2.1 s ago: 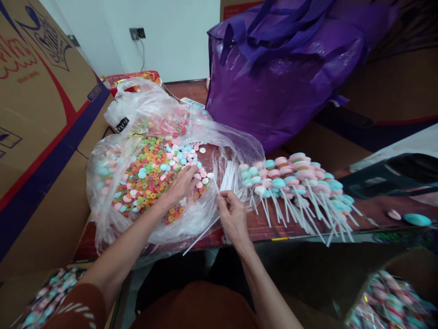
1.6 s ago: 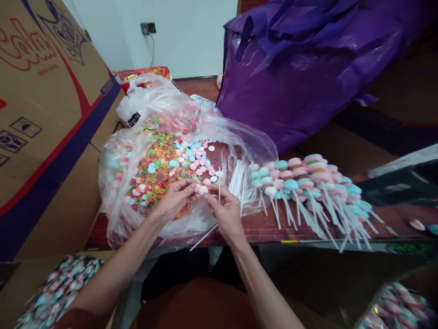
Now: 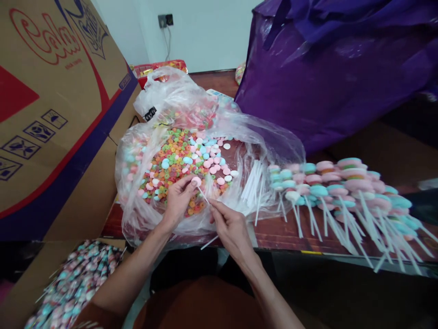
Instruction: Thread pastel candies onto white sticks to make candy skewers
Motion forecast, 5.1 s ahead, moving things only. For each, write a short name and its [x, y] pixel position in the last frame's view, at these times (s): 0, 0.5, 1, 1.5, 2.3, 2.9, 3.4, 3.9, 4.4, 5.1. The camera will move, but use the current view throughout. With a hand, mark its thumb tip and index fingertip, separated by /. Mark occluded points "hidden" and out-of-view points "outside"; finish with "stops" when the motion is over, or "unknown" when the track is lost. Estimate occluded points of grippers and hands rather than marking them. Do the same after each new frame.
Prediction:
white stick: [205, 198] [202, 199] [204, 197] [215, 204] [206, 192] [206, 191] [198, 201] [196, 203] [200, 201] [205, 203]
pink round candy: [196, 182] [194, 183] [199, 187] [213, 200] [205, 187] [204, 186] [196, 198] [194, 199] [201, 203] [203, 199]
orange gummy ring: hidden hidden hidden hidden [192, 196] [196, 197] [186, 190] [188, 191] [195, 200] [201, 193]
left hand: [199, 181]/[198, 176] [195, 183]/[195, 178] [199, 190]/[202, 184] [200, 210]/[206, 207] [194, 195]/[191, 195] [198, 198]/[196, 192] [186, 189]/[184, 186] [188, 190]/[184, 187] [197, 196]/[192, 193] [163, 168]/[168, 160]
right hand: [213, 208]/[203, 201] [208, 207]/[199, 204] [202, 196]/[202, 209] [216, 206]/[214, 213] [197, 201]/[198, 200] [196, 198]/[196, 198] [203, 207]/[195, 203] [203, 208]/[193, 206] [203, 204]/[203, 215] [205, 203]/[206, 215]

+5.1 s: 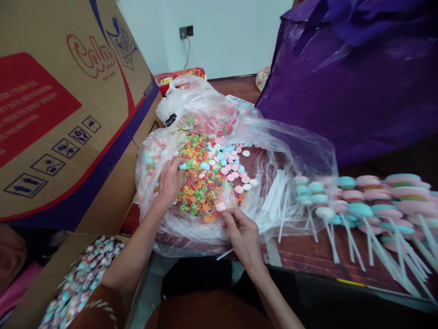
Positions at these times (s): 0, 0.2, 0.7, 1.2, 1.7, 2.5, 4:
white stick: [222, 211] [222, 211] [226, 203] [225, 198] [222, 200] [217, 215] [228, 211]
pink round candy: [220, 207] [220, 207] [225, 198] [224, 194] [221, 195] [215, 211] [226, 208]
orange gummy ring: [218, 201] [218, 201] [223, 192] [223, 188] hidden hidden [223, 203]
blue round candy: [182, 166] [183, 166] [207, 194] [217, 204] [213, 203] [203, 194] [221, 197]
left hand: [180, 172]/[185, 165] [181, 171]/[187, 165] [208, 197]/[207, 188] [216, 206]/[219, 198] [217, 206]/[213, 199] [203, 198]/[205, 189] [203, 195]/[206, 195]
right hand: [223, 212]/[223, 224] [222, 212]/[223, 224] [225, 203]/[222, 208] [223, 201]/[222, 203] [223, 204]/[219, 205] [223, 218]/[215, 223] [230, 213]/[227, 222]

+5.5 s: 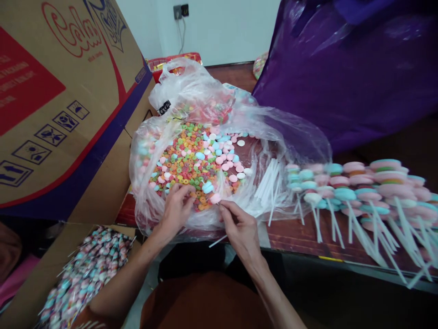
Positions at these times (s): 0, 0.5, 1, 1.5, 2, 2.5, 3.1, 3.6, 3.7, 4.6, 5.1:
white stick: [217, 202] [211, 203] [212, 205] [211, 205] [209, 207] [210, 205] [245, 199] [243, 199] [243, 199] [233, 188] [231, 188]
pink round candy: [215, 198] [210, 202] [210, 201] [209, 202] [207, 203] [209, 201] [243, 195] [242, 194] [242, 193] [233, 183] [229, 184]
orange gummy ring: [211, 193] [205, 197] [205, 197] [204, 198] [204, 198] [207, 197] [241, 190] [240, 189] [240, 188] [232, 177] [229, 178]
blue round candy: [207, 187] [200, 192] [200, 191] [199, 192] [200, 192] [206, 193] [240, 185] [239, 183] [239, 183] [231, 171] [228, 171]
small gummy ring: hidden [193, 185] [193, 185] [193, 186] [195, 186] [203, 188] [238, 179] [237, 177] [238, 177] [230, 164] [227, 165]
left hand: [192, 197]/[196, 193] [197, 189]/[193, 180] [195, 184]/[193, 181] [194, 184]/[190, 182] [196, 186]/[191, 185] [202, 189]/[202, 188] [225, 168]/[229, 169] [217, 160]/[222, 163] [217, 161]/[222, 163] [221, 189]/[220, 183] [219, 192]/[221, 185]
right hand: [221, 208]/[215, 205] [219, 209]/[210, 205] [219, 209]/[211, 207] [217, 211]/[210, 215] [213, 211]/[208, 219] [212, 205]/[207, 213] [246, 199]/[242, 209] [245, 199]/[241, 209] [245, 199]/[241, 209] [228, 191]/[228, 192] [224, 191]/[227, 192]

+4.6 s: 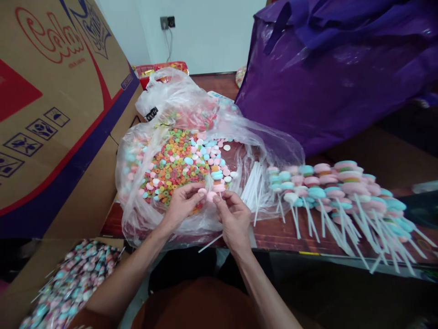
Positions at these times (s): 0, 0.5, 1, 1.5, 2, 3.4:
white stick: [220, 192] [217, 192] [214, 202] [206, 210] [203, 208] hidden
pink round candy: [219, 187] [216, 188] [213, 197] [205, 207] [202, 204] hidden
orange gummy ring: [218, 182] [215, 182] [210, 192] [201, 203] [199, 200] hidden
blue round candy: [217, 175] [214, 176] [206, 185] [197, 197] [196, 195] hidden
small gummy ring: [216, 169] [213, 170] [203, 181] [193, 192] [193, 191] hidden
pink round candy: [211, 196] [207, 197] [192, 186] [189, 185] [191, 187] hidden
left hand: [208, 194]/[208, 188] [206, 197]/[209, 189] [197, 190]/[194, 182] [190, 189]/[189, 180] [189, 191]/[194, 183] [193, 193]/[192, 188]
right hand: [215, 195]/[215, 197] [211, 195]/[214, 196] [216, 205]/[212, 208] [210, 213]/[205, 217] [207, 209]/[202, 218] [433, 218]/[425, 212]

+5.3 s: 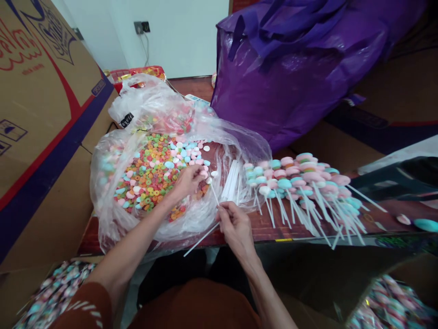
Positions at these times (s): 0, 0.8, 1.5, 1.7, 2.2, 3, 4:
white stick: [216, 196] [196, 201] [192, 201] [192, 204] [189, 204] [180, 202] [184, 201]
pink round candy: [203, 174] [187, 188] [190, 197] [191, 201] [188, 201] [181, 204] [185, 202]
left hand: [204, 176]/[206, 175] [189, 192]/[191, 186] [179, 192]/[186, 187] [172, 183]/[177, 183] [175, 187]/[179, 185] [171, 187]/[171, 184] [175, 184]/[177, 183]
right hand: [218, 207]/[215, 213] [205, 213]/[196, 208] [196, 208]/[189, 203] [197, 211]/[190, 207] [194, 213]/[187, 209] stops

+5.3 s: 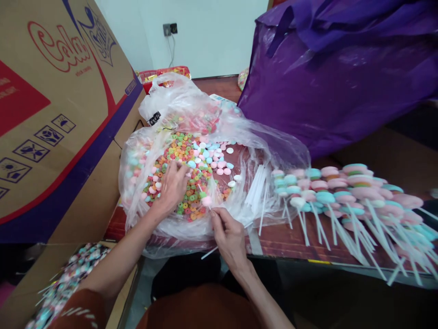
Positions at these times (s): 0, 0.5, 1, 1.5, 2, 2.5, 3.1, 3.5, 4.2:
white stick: [207, 204] [209, 203] [214, 192] [218, 193] [215, 194] [213, 198] [205, 213] [204, 214] [204, 206]
pink round candy: [206, 201] [208, 200] [214, 188] [218, 189] [214, 191] [212, 194] [202, 208] [202, 209] [201, 201]
green gummy ring: [203, 195] [205, 193] [212, 181] [216, 183] [212, 184] [210, 187] [199, 202] [198, 202] [198, 197]
pink round candy: hidden hidden hidden [200, 202] [209, 204] [207, 202] [192, 189] [193, 192] [195, 194]
left hand: [186, 174]/[190, 173] [192, 165]/[196, 166] [213, 201]/[215, 199] [206, 202]/[201, 195] [207, 204]/[208, 195] [210, 204]/[210, 195] [193, 191]/[192, 182] [192, 194]/[196, 188] [194, 198]/[195, 190]
right hand: [213, 213]/[207, 216] [214, 213]/[208, 217] [213, 201]/[212, 202] [214, 202]/[217, 208] [214, 203]/[213, 208] [208, 206]/[208, 208] [210, 221]/[202, 218] [208, 219]/[199, 218] [204, 207]/[198, 215]

